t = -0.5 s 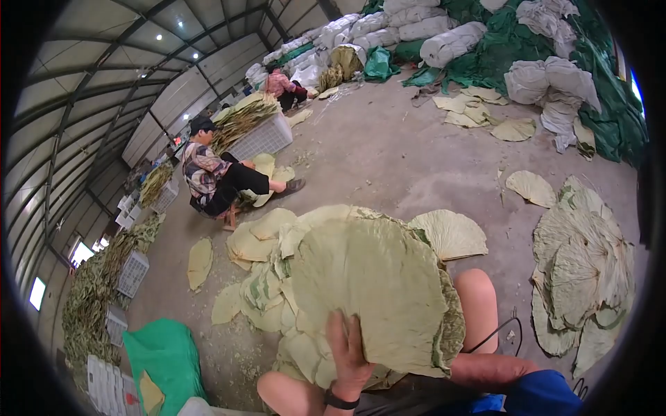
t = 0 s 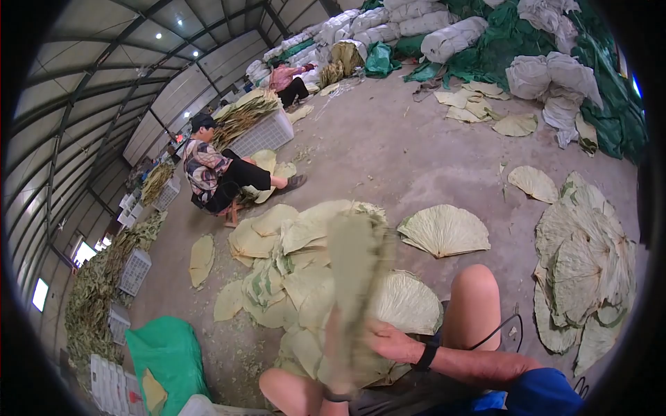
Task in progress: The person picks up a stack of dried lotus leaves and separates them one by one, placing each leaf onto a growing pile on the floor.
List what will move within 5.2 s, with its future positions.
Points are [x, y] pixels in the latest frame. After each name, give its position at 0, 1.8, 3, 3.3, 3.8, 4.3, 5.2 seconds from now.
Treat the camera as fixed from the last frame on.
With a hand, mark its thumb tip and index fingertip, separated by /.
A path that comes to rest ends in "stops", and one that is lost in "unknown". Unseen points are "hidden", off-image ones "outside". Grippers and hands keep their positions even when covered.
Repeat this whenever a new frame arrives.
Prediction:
stack of dried lotus leaves: [356, 291] [264, 290] [319, 276] [324, 273] [324, 267] [330, 269] [298, 272]
pale folded lotus leaf: [445, 230] [445, 230] [437, 228] [407, 214] [339, 247] [344, 256] hidden
left hand: [354, 334]/[341, 317] [280, 327]/[274, 320] [314, 303]/[317, 304] [325, 305]/[322, 303] [337, 301]/[335, 298] [340, 300]/[338, 296] [304, 294]/[306, 297]
right hand: [356, 333]/[347, 313] [441, 284]/[439, 277] [435, 248]/[438, 249] [416, 238]/[415, 234] [358, 295]/[350, 288] [356, 300]/[350, 290] [430, 263]/[427, 258]

